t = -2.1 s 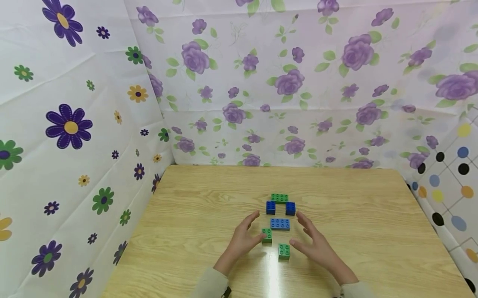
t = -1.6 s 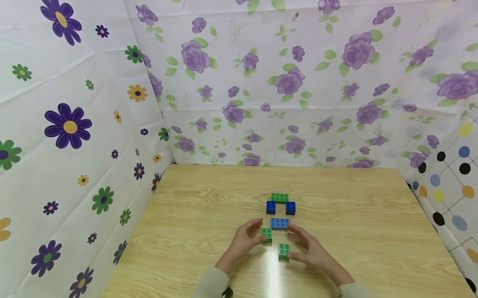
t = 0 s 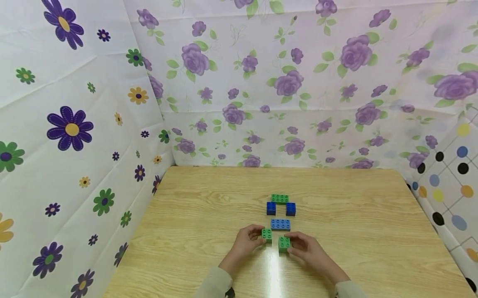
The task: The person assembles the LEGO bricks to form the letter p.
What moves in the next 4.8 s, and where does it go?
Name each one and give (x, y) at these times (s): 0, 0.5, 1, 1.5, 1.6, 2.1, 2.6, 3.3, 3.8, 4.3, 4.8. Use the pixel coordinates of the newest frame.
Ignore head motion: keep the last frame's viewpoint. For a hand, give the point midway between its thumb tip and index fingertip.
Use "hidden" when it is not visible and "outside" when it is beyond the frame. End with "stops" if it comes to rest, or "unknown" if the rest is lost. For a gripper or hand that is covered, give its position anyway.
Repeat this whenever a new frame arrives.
green square brick: (267, 235) (267, 236) (266, 235) (266, 232) (266, 231) (273, 231) (278, 232) stops
left hand: (262, 232) (262, 232) (262, 230) (261, 227) (262, 226) (268, 226) (273, 228) (275, 229) stops

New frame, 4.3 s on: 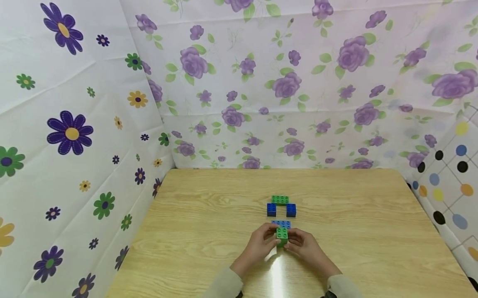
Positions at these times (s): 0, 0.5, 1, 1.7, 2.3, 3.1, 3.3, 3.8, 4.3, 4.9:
light blue long brick: (282, 224) (282, 224) (282, 224) (281, 224) (282, 225) (288, 223) (290, 221) (292, 220) (288, 228) (287, 231)
right hand: (280, 235) (283, 235) (287, 224) (282, 221) (281, 222) (286, 222) (288, 221) (290, 219) (286, 228) (285, 231)

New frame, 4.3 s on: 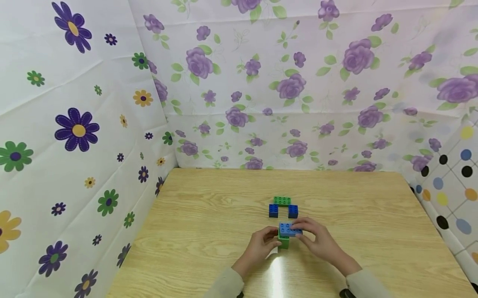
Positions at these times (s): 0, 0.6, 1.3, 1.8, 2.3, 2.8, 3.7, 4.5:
right hand: (288, 229) (287, 232) (288, 233) (288, 234) (288, 234) (290, 223) (277, 201) (270, 202)

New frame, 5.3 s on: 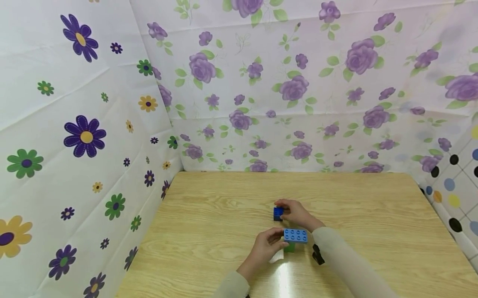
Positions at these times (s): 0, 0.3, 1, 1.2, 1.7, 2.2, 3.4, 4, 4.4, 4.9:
dark blue square brick: (278, 214) (279, 214) (281, 209) (284, 208) (288, 216) (290, 224) (290, 230) stops
right hand: (274, 208) (275, 208) (278, 204) (280, 204) (285, 210) (288, 217) (290, 230) (288, 230) stops

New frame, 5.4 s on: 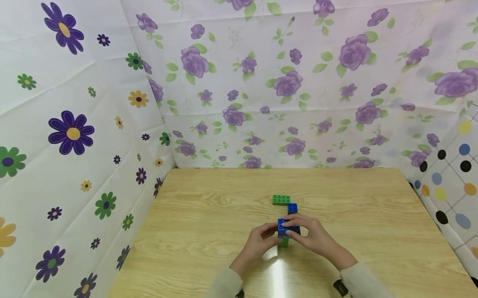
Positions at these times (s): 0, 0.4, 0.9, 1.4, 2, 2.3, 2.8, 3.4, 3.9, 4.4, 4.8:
right hand: (281, 227) (280, 227) (281, 224) (295, 201) (292, 200) (290, 203) (289, 205) (289, 206) (290, 206) stops

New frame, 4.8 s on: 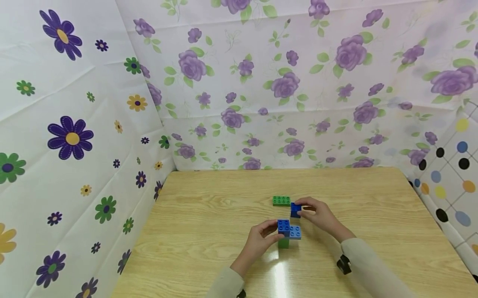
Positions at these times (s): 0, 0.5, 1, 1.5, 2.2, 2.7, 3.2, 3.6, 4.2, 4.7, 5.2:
dark blue square brick: (297, 210) (297, 211) (298, 212) (300, 215) (301, 220) (302, 225) stops
right hand: (292, 206) (293, 207) (294, 208) (296, 211) (299, 216) (299, 222) (298, 226) (299, 227) (298, 229) (300, 213) (300, 197)

